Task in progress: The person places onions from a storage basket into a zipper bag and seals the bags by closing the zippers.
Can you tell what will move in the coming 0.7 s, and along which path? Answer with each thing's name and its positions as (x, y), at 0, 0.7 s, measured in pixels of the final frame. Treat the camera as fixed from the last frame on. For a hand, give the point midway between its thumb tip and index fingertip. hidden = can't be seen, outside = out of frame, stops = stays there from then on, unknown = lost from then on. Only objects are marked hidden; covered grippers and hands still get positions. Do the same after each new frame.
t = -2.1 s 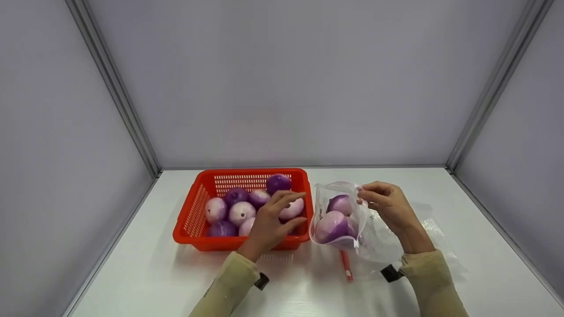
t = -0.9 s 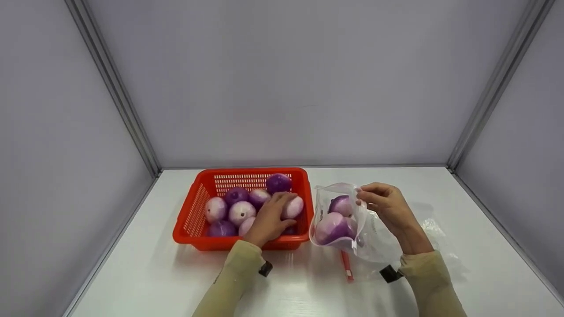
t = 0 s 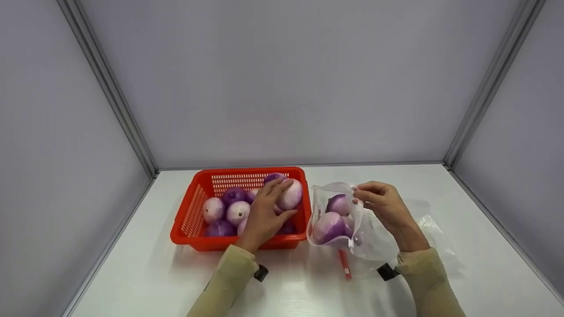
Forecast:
purple and white onion: (289, 194) (302, 195)

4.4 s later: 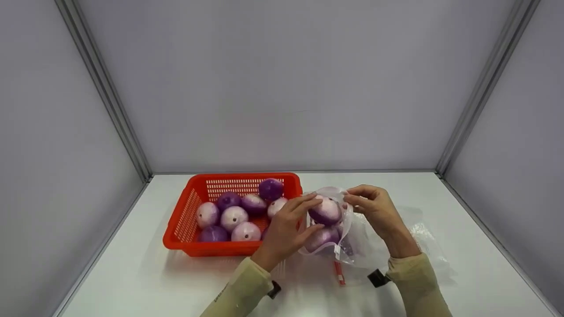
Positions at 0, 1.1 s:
left hand: (323, 210) (246, 204)

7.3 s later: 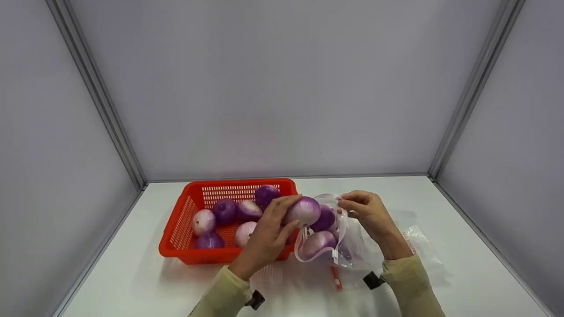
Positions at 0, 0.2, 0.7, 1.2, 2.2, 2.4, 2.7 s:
purple and white onion: (303, 211) (310, 216) (317, 219) (319, 218) stops
left hand: (303, 207) (308, 212) (317, 215) (319, 219) (318, 223) (305, 218) (277, 213)

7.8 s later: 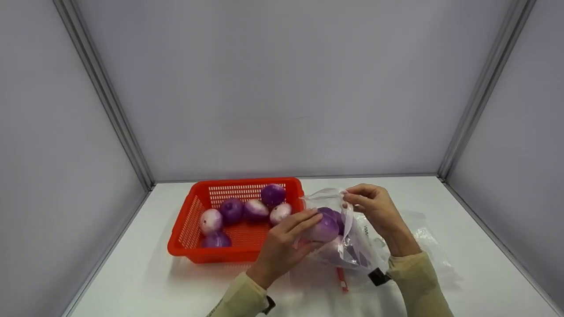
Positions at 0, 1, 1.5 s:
purple and white onion: (323, 228) (330, 240) (327, 240)
left hand: (323, 228) (326, 236) (296, 211)

